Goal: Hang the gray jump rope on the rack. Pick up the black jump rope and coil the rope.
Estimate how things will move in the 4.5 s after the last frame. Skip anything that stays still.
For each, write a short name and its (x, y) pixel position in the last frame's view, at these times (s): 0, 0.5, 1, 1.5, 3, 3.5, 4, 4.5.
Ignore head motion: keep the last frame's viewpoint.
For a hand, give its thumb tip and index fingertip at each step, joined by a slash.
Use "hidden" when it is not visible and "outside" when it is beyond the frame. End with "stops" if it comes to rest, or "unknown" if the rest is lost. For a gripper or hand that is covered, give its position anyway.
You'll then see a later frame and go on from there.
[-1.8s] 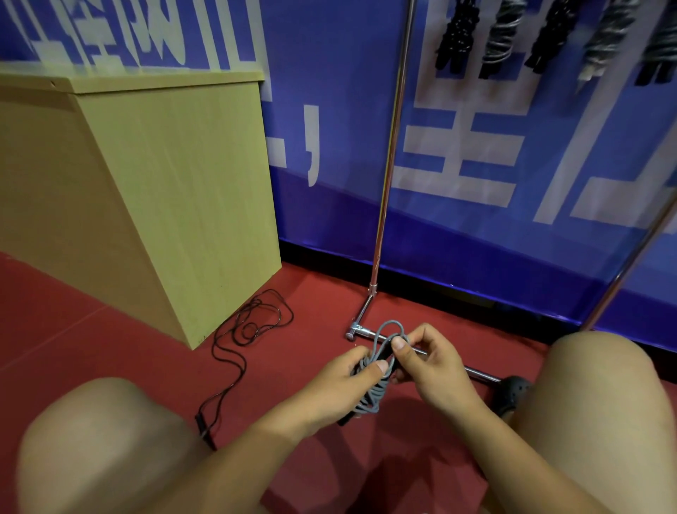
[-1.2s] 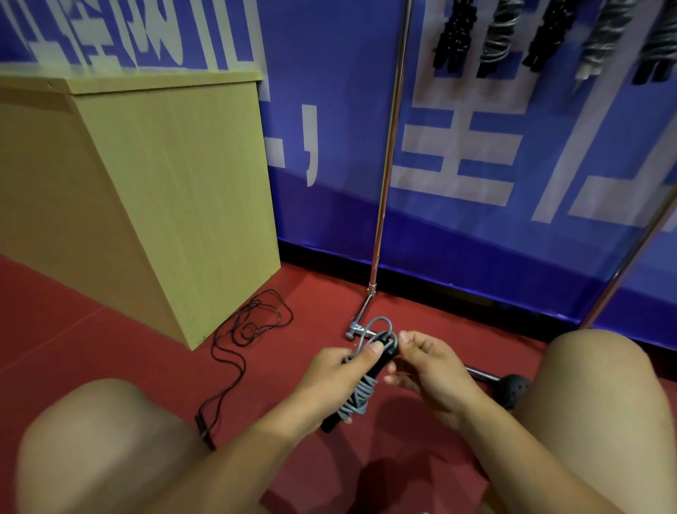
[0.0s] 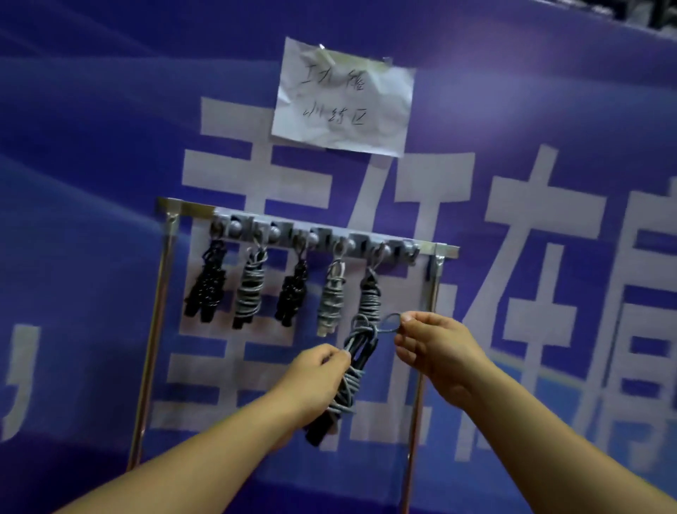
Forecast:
gray jump rope: (348, 379) (414, 284) (418, 305) (400, 329) hidden hidden hidden hidden
left hand: (346, 347)/(347, 372) (405, 259)/(407, 280) (401, 317)/(393, 317) outside unknown
right hand: (399, 320)/(399, 323) (426, 235)/(420, 238) (424, 289)/(419, 296) (234, 485)/outside outside outside outside outside

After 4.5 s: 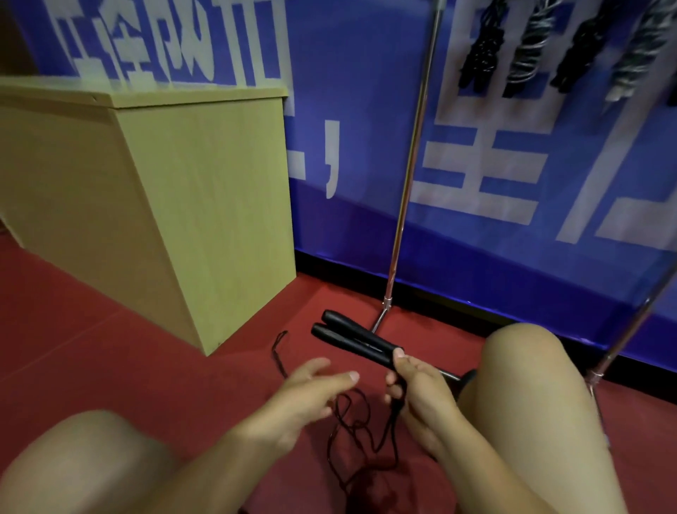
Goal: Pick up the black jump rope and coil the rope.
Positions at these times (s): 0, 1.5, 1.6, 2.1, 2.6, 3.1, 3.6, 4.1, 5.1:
black jump rope: (362, 344) (351, 375) (348, 374) (368, 416) (357, 365) (319, 335) (325, 348) (340, 392) (371, 383)
left hand: (356, 373)/(337, 356) (350, 383)/(340, 399) (353, 370)/(347, 400) (375, 432)/(370, 447) (363, 381)/(365, 388) (324, 337)/(327, 353) (332, 355)/(322, 357) (342, 406)/(325, 404) (370, 396)/(369, 401)
right hand: (393, 351)/(389, 367) (407, 342)/(398, 354) (407, 342)/(397, 354) (391, 350)/(384, 362) (379, 367)/(377, 382) (370, 374)/(375, 385) (360, 382)/(371, 402) (367, 381)/(370, 393) (373, 382)/(368, 393)

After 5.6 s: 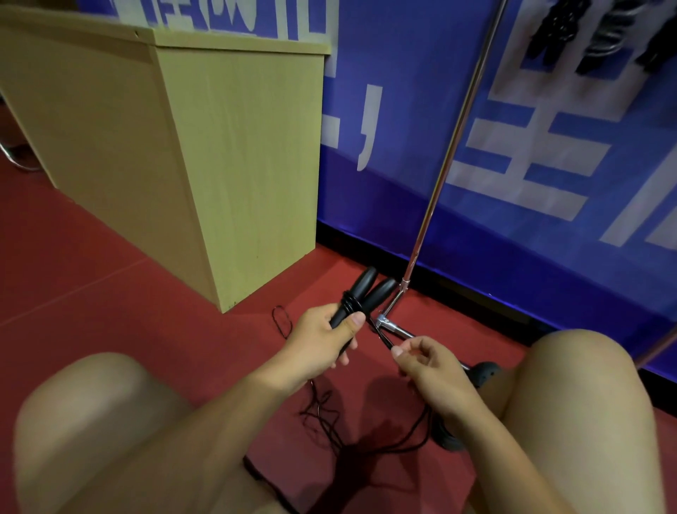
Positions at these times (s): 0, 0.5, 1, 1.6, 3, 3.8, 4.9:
black jump rope: (353, 306) (345, 302) (347, 312) (379, 370) (371, 314) (345, 304) (379, 365)
left hand: (361, 311)/(360, 325) (349, 307)/(346, 321) (352, 318)/(343, 328) (375, 384)/(353, 381) (372, 322)/(371, 336) (345, 309)/(336, 328) (373, 378)/(349, 378)
right hand: (391, 348)/(396, 355) (406, 335)/(413, 364) (389, 349)/(400, 373) (397, 345)/(395, 365) (401, 339)/(394, 352) (392, 359)/(401, 368) (406, 338)/(399, 356)

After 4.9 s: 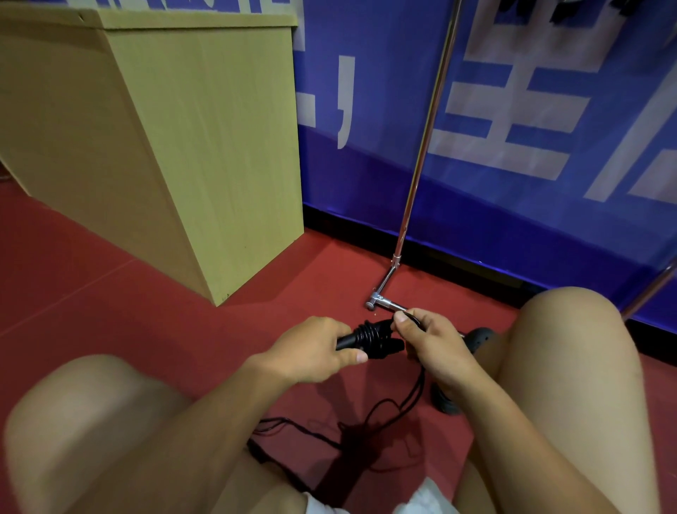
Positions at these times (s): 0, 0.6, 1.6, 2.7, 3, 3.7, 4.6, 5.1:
black jump rope: (370, 340) (379, 373) (374, 301) (336, 293) (350, 323) (387, 365) (394, 316) (361, 286)
left hand: (365, 353)/(342, 356) (368, 384)/(338, 375) (370, 313)/(370, 322) (331, 304)/(313, 317) (341, 337)/(325, 340) (370, 372)/(360, 375) (383, 331)/(378, 343) (353, 302)/(350, 315)
right hand: (395, 312)/(390, 330) (379, 338)/(390, 332) (401, 304)/(392, 327) (396, 317)/(395, 313) (397, 317)/(393, 303) (400, 310)/(395, 306) (383, 326)/(378, 334) (368, 338)/(355, 323)

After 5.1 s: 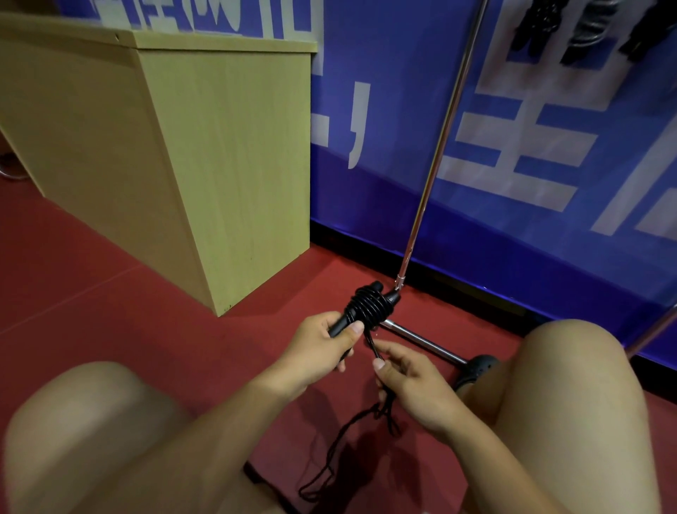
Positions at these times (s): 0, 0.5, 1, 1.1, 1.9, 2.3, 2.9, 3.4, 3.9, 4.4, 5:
black jump rope: (367, 307) (344, 310) (358, 349) (361, 355) (387, 395) (403, 401) (401, 343) (394, 335) (378, 312) (368, 316) (356, 322)
left hand: (358, 322)/(355, 336) (340, 321)/(324, 332) (350, 362)/(333, 357) (353, 369)/(336, 362) (368, 403)/(347, 393) (378, 409)/(370, 404) (383, 352)/(386, 365) (366, 345)/(389, 359) (367, 335)/(363, 347) (358, 334)/(350, 338) (345, 335)/(335, 333)
right hand: (372, 360)/(359, 344) (370, 367)/(366, 376) (373, 362)/(371, 369) (377, 357)/(372, 366) (388, 348)/(387, 351) (393, 353)/(396, 356) (387, 354)/(392, 362) (388, 350)/(389, 363) (388, 337)/(392, 367) (376, 357)/(383, 371) (386, 347)/(379, 338)

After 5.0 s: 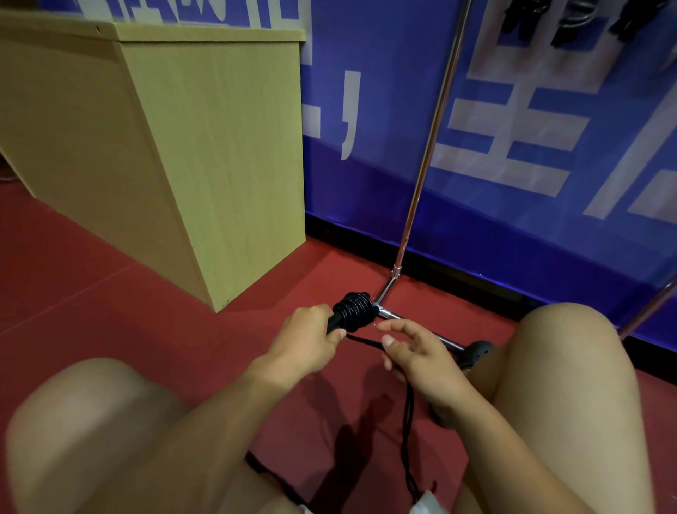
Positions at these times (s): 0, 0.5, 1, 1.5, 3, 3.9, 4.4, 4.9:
black jump rope: (352, 313) (369, 365) (390, 389) (399, 346) (352, 308) (390, 385) (411, 391) (396, 326)
left hand: (341, 326)/(331, 324) (349, 371)/(343, 366) (360, 388)/(366, 383) (373, 361)/(371, 364) (335, 320)/(326, 319) (368, 377)/(368, 376) (378, 374)/(380, 375) (365, 328)/(366, 336)
right hand: (382, 336)/(375, 327) (398, 324)/(390, 313) (400, 326)/(393, 322) (399, 349)/(407, 354) (367, 362)/(366, 369) (393, 333)/(391, 326) (392, 336)/(398, 337) (374, 338)/(375, 353)

